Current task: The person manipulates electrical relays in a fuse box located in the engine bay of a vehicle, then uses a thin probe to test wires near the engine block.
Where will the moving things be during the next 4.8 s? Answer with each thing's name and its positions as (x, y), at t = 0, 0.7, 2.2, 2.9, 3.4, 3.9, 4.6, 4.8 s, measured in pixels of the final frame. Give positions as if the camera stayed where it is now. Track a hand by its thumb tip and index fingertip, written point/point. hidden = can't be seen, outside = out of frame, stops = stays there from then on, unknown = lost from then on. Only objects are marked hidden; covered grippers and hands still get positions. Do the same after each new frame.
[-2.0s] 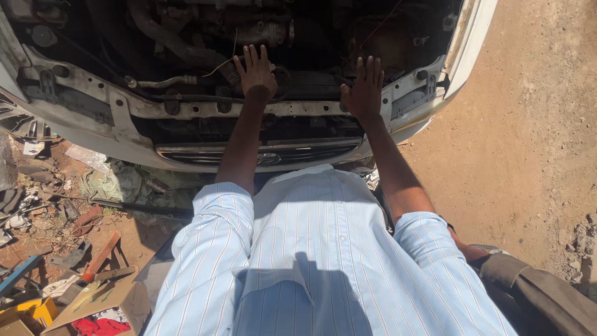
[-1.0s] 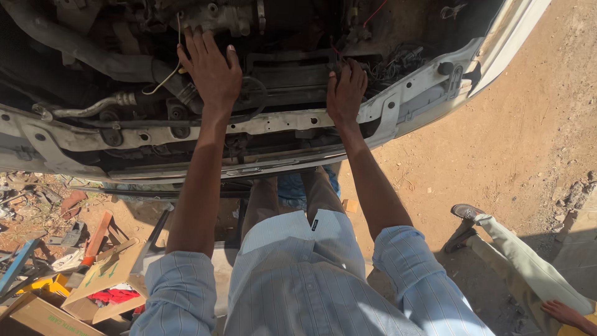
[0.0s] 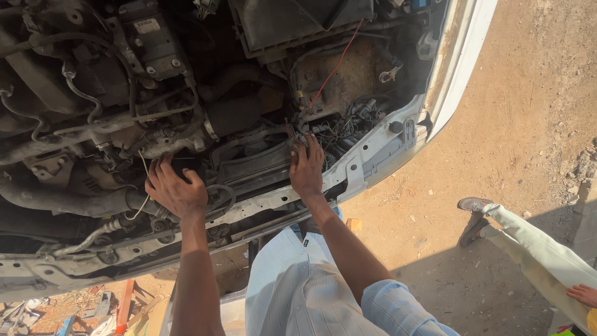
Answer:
yellow-handled socket wrench: hidden outside outside outside outside outside outside (427, 28)
left hand: (187, 171)/(169, 155) (184, 157)/(151, 144) (160, 111)/(137, 113) (164, 100)/(140, 101) (168, 92)/(153, 92) (170, 88)/(156, 89) (161, 91)/(147, 93) (163, 90)/(152, 93)
right hand: (296, 153)/(297, 143) (296, 161)/(302, 151) (300, 167)/(304, 157) (299, 161)/(306, 155) outside outside (434, 8)/outside (430, 44)/(432, 24)

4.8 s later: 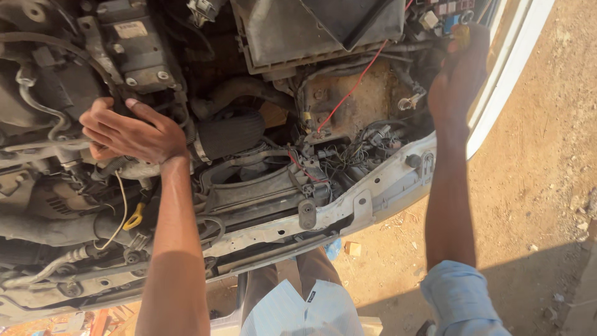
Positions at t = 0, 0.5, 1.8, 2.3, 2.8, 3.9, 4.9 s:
small off-white relay: (429, 20) hidden hidden hidden (471, 3) (469, 6) (469, 12)
yellow-handled socket wrench: (459, 39) (368, 112) (330, 99) stops
left hand: (122, 98)/(109, 101) (124, 101)/(112, 100) (135, 77)/(105, 64) (340, 132)/(321, 125) (376, 150)/(368, 149) stops
right hand: (456, 53)/(462, 29) (348, 139)/(363, 122) (444, 124)/(447, 112) unknown

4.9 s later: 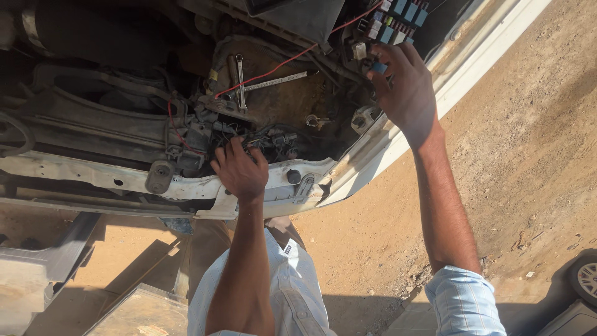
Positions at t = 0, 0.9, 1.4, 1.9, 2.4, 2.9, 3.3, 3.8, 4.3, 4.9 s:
small off-white relay: (359, 50) (357, 51) (354, 52) (360, 52) (358, 52) (355, 52) (352, 52) (354, 50) (361, 43) (371, 34)
right hand: (372, 69)/(377, 45) (351, 59)/(362, 46) (356, 61)/(364, 47) unknown

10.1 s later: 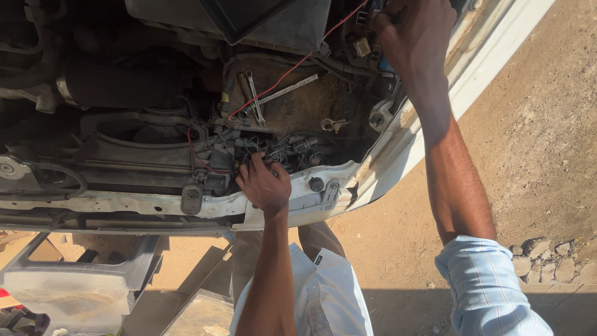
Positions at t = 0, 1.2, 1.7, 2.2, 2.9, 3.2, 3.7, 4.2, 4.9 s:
right hand: (390, 21)/(395, 14) (384, 35)/(392, 20) unknown

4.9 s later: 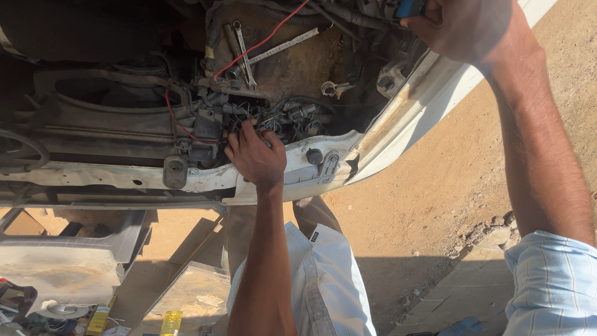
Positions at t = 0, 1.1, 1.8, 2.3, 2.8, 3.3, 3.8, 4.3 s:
blue relay: (409, 8) (404, 12) (450, 3) outside (478, 25) (460, 40) (442, 52) (434, 54)
right hand: (410, 26)/(423, 14) (404, 29)/(413, 2) outside/(478, 1) (491, 16)/outside (470, 47)/(497, 23) (473, 48)/(479, 36) (437, 75)/(460, 41) (423, 69)/(440, 38)

